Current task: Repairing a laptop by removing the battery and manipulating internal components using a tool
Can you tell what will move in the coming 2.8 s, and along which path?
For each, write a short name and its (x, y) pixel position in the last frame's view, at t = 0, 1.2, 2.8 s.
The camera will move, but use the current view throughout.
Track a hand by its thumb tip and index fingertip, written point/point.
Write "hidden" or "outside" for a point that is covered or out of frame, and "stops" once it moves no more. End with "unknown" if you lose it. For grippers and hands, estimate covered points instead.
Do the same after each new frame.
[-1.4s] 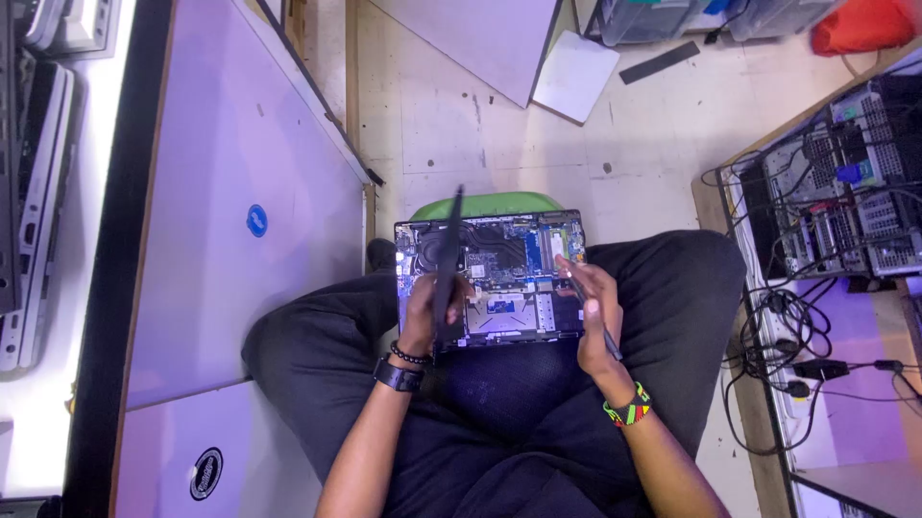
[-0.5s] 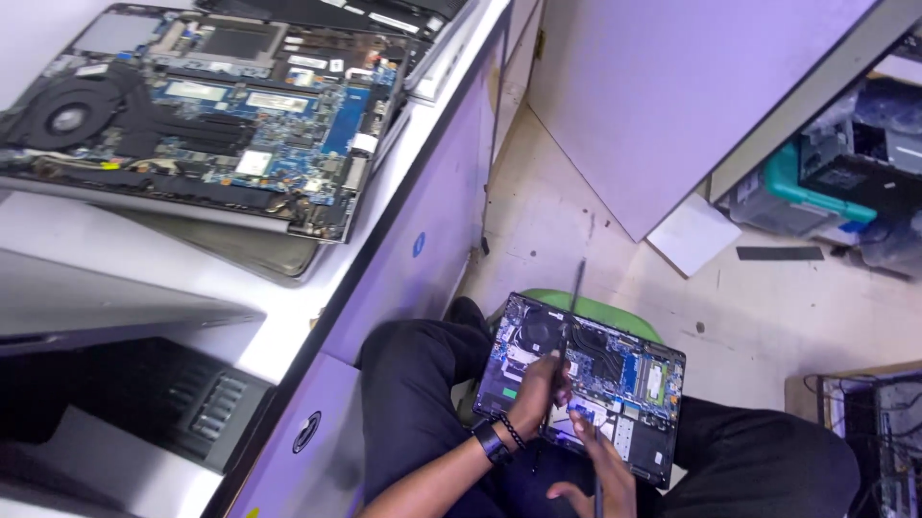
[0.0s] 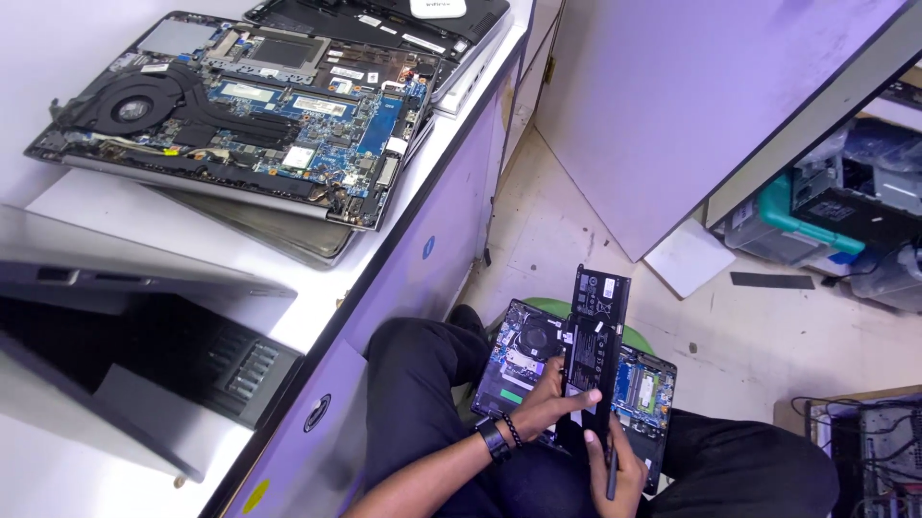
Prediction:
flat black laptop battery: (594, 353) (202, 483) hidden
slim dark precision screwdriver: (612, 463) outside (186, 448)
left hand: (596, 395)/(579, 366) (549, 401)/(549, 388) (554, 412)/(558, 398)
right hand: (588, 437)/(607, 413) outside/(340, 486) (190, 467)/(136, 470)

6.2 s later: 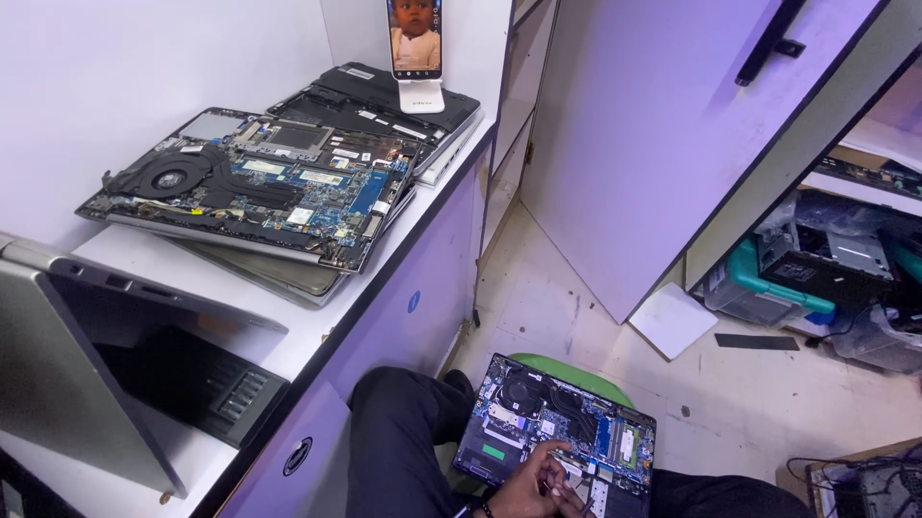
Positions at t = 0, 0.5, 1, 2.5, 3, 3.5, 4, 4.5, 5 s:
slim dark precision screwdriver: hidden hidden hidden (659, 501) (653, 486) (653, 487) (636, 493) (614, 487) (623, 498)
left hand: (563, 496)/(569, 448) (553, 500)/(563, 471) (555, 492)/(563, 464) (591, 483)/(599, 475) (596, 469)/(596, 469) (590, 470)/(591, 471) (599, 468)/(603, 464) (597, 477)/(600, 463) (598, 485)/(596, 462)

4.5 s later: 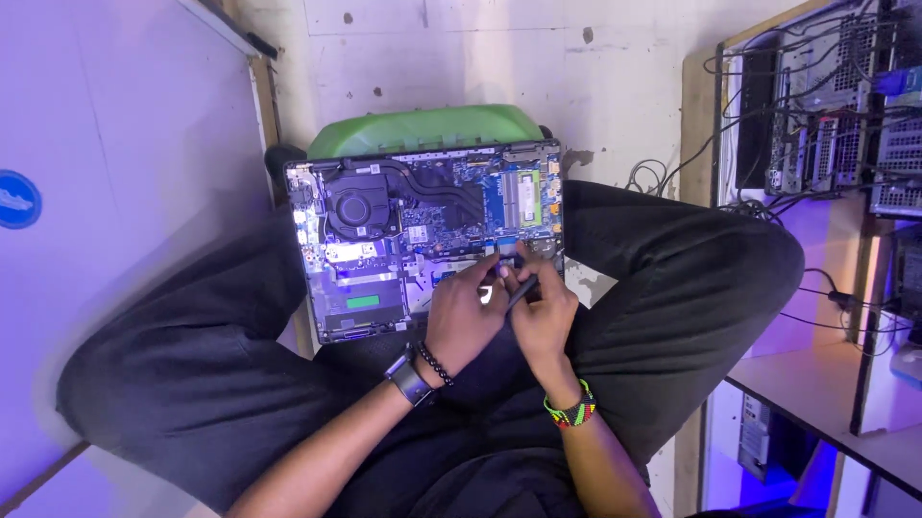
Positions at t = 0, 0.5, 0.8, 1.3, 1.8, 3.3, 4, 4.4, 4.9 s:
slim dark precision screwdriver: (523, 289) (536, 291) (538, 293) (512, 303) (507, 352) hidden (555, 297) (532, 303) (499, 319)
left hand: (500, 284)/(500, 254) (503, 288)/(495, 249) (494, 286)/(500, 265) (481, 257)/(485, 245) (509, 248)/(513, 238) unknown
right hand: (497, 266)/(516, 278) (514, 265)/(535, 276) (518, 269)/(534, 276) (496, 275)/(510, 280) (472, 347)/(463, 304) unknown

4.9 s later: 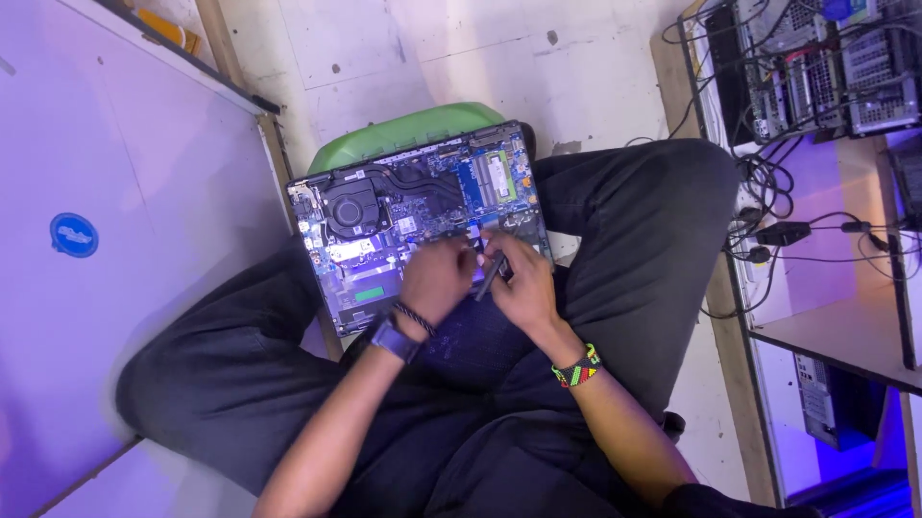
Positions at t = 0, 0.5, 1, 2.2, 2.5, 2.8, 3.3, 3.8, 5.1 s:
slim dark precision screwdriver: (490, 273) (499, 261) (506, 257) (510, 261) (473, 281) (456, 294) (442, 303) (433, 296) (431, 297)
left hand: (471, 254)/(465, 255) (490, 260)/(477, 231) (490, 264)/(474, 231) (494, 278)/(494, 247) (390, 243)/(393, 233) (395, 259)/(404, 247) (397, 267)/(393, 260) (403, 242)/(404, 245) (399, 234)/(394, 239)
right hand: (474, 257)/(484, 251) (479, 243)/(480, 242) (481, 244)/(475, 239) (483, 243)/(484, 249) (447, 270)/(454, 257) (428, 292)/(432, 269) (416, 292)/(421, 277) (421, 279)/(422, 271) (418, 281)/(419, 273)

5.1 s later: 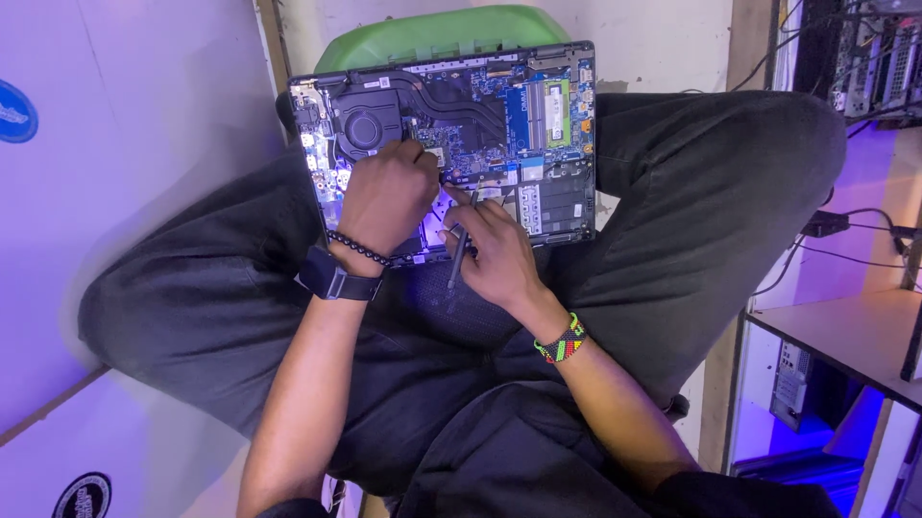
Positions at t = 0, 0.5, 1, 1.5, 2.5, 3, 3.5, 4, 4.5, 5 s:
slim dark precision screwdriver: (458, 256) (464, 249) (466, 241) (473, 239) (472, 238) (477, 240) (470, 240) (482, 237) (558, 226) (714, 229)
left hand: (428, 174)/(420, 178) (434, 217)/(424, 225) (440, 215)/(443, 208) (432, 210)/(439, 200) (434, 197)/(438, 197) (431, 192)/(437, 187) (439, 191)/(447, 194) (443, 191)/(434, 193) (438, 181)/(431, 181) (463, 208)/(475, 193)
right hand: (445, 235)/(448, 226) (447, 232)/(452, 225) (444, 240)/(443, 215) (443, 232)/(449, 215) (442, 232)/(451, 217) (445, 233)/(452, 214) (437, 232)/(452, 210) (458, 219)/(467, 215) (529, 195)/(543, 196) (672, 197)/(691, 196)

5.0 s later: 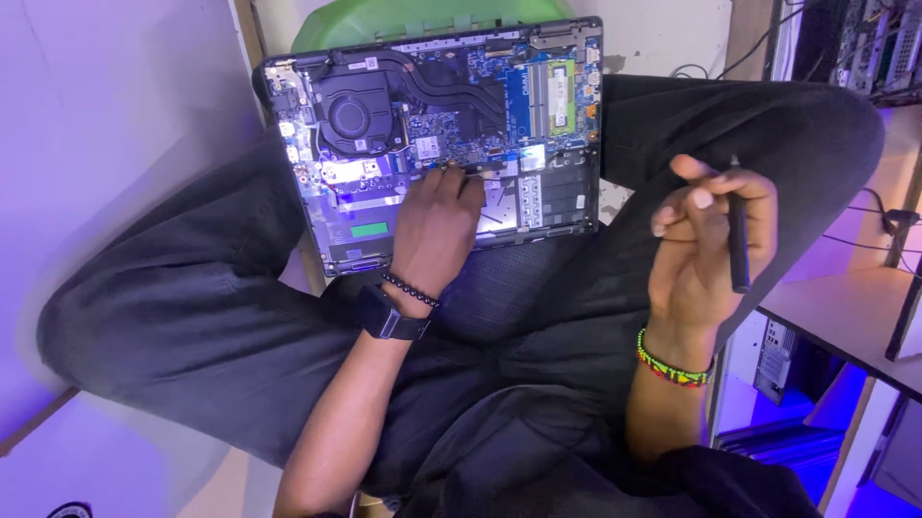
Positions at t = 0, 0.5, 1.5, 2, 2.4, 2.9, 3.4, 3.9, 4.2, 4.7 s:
slim dark precision screwdriver: (738, 230) (663, 226) (537, 243) (520, 233) (532, 224) (522, 221) (499, 210) (486, 222) (490, 225) (563, 202)
open laptop with green RAM stick: (438, 144) (441, 144) (448, 151) (452, 156) (454, 168) (456, 173) (452, 171) (452, 177) (452, 175) (453, 165)
left hand: (462, 200)/(475, 184) (465, 184)/(464, 178) (419, 188)/(416, 187) (419, 163)/(416, 174) (427, 162)/(413, 163) (427, 172)/(416, 170) (425, 169)/(417, 173) (425, 171)/(415, 176) (421, 173)/(412, 165) (423, 196)/(419, 181)
right hand: (692, 194)/(713, 193) (630, 194)/(635, 186) (490, 222)/(483, 194) (479, 200)/(481, 192) (490, 195)/(487, 189) (480, 196)/(478, 191) (483, 186)/(485, 167) (477, 200)/(475, 179) (476, 199)/(477, 177) (543, 163)/(553, 149)

